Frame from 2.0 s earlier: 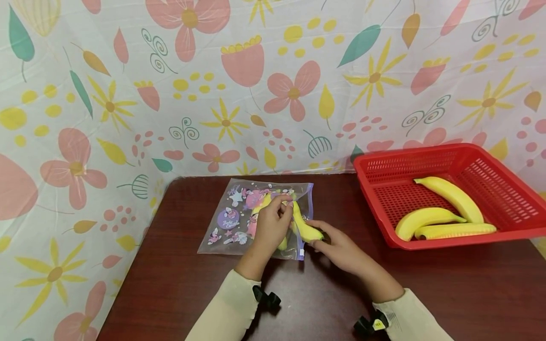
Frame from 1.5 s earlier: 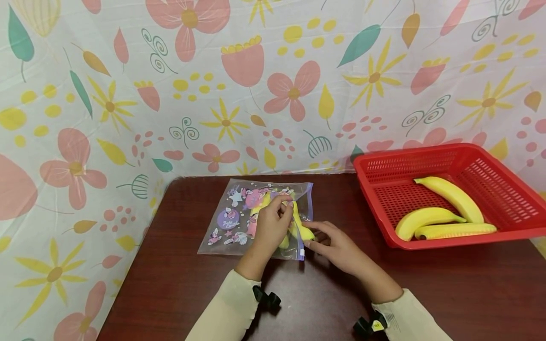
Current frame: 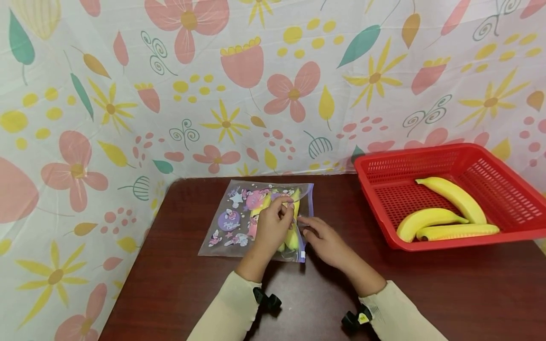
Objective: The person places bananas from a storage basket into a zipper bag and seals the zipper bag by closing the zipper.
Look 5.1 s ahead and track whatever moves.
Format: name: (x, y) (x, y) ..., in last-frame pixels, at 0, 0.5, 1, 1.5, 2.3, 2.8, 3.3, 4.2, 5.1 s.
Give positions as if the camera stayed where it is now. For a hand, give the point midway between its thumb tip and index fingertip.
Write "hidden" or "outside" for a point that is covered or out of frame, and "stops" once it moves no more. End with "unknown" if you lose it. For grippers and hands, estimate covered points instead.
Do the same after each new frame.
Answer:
yellow banana: (291, 224) (290, 223) (285, 223) (280, 222) (277, 223) (273, 222) stops

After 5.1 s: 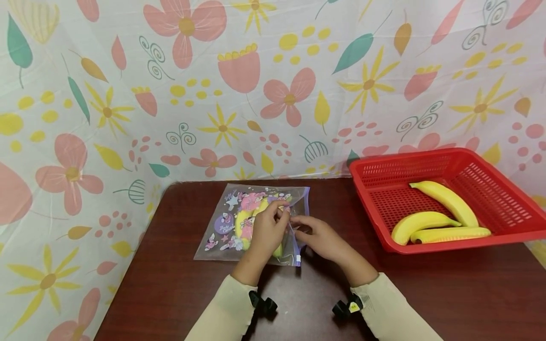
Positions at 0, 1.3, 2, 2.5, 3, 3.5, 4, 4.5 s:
right hand: (300, 227) (309, 225) (324, 218) (339, 207) (362, 198) (385, 197) (402, 200) (412, 212)

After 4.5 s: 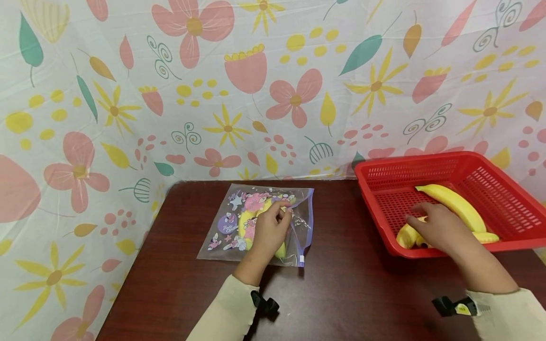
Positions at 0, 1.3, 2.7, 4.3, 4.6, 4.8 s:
yellow banana: (414, 228) hidden (397, 215) (394, 212) (394, 208) (394, 206)

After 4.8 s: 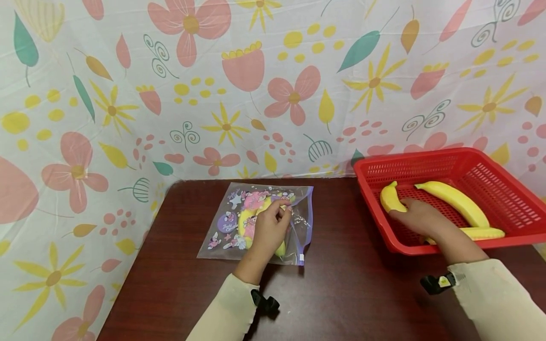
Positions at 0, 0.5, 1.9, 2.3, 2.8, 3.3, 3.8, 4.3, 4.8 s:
yellow banana: (393, 204) (393, 202) (393, 190) (388, 188) (381, 187) (373, 187) (363, 191) (352, 198) (342, 206)
right hand: (402, 207) (403, 205) (406, 193) (401, 194) (394, 194) (387, 193) (377, 198) (367, 207) (357, 215)

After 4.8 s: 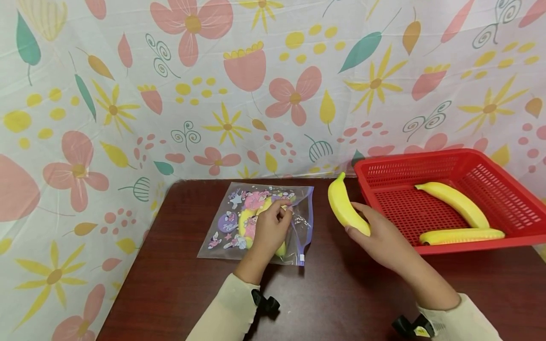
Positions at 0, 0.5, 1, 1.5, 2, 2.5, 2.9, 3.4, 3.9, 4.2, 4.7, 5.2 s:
yellow banana: (342, 207) (330, 217) (321, 224) (314, 229) (307, 229) (302, 228) (298, 227) (295, 225) (289, 225) (286, 226) (279, 225) (271, 225)
right hand: (357, 215) (346, 225) (338, 233) (332, 238) (324, 237) (317, 232) (312, 228) (308, 225) (305, 223) (305, 224) (304, 225) (301, 230)

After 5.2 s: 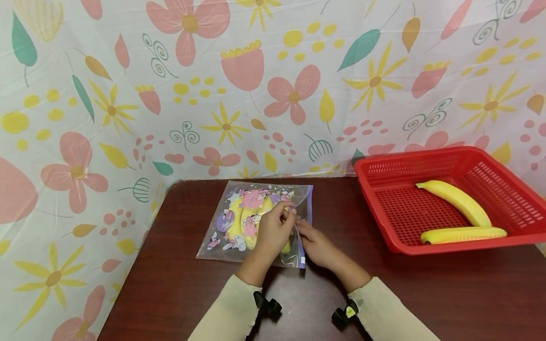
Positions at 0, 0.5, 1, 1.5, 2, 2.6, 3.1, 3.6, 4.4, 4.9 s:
right hand: (301, 230) (298, 232) (300, 234) (304, 234) (306, 228) (310, 223) (316, 220) (327, 218) (350, 206) (364, 201)

